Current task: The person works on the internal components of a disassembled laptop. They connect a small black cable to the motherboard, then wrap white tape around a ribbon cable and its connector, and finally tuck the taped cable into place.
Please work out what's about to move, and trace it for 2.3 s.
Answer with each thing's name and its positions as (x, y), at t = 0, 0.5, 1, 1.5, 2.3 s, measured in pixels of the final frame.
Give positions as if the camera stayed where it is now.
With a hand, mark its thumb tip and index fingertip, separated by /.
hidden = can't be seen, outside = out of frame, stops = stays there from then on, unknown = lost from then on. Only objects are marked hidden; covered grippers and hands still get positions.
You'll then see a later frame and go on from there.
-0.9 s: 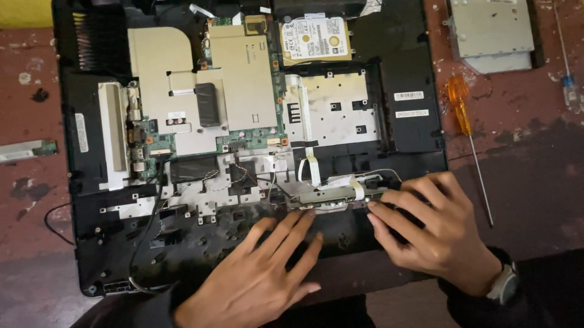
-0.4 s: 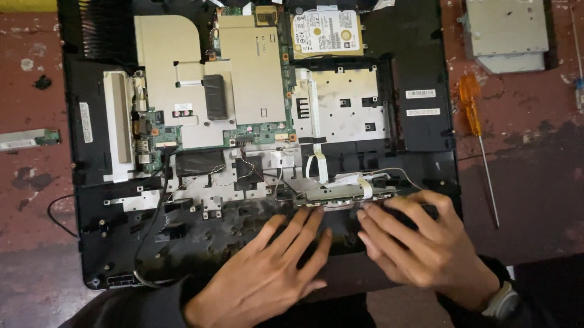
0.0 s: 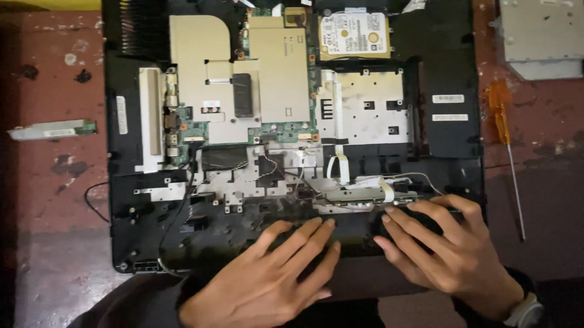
left hand: (331, 295)/(338, 252) (312, 262)/(303, 202) (309, 256)/(310, 180) (300, 256)/(304, 179) (305, 265)/(305, 175)
right hand: (378, 242)/(386, 221) (380, 245)/(377, 229) (374, 250)/(366, 234) (340, 261)/(328, 237) (345, 256)/(334, 237)

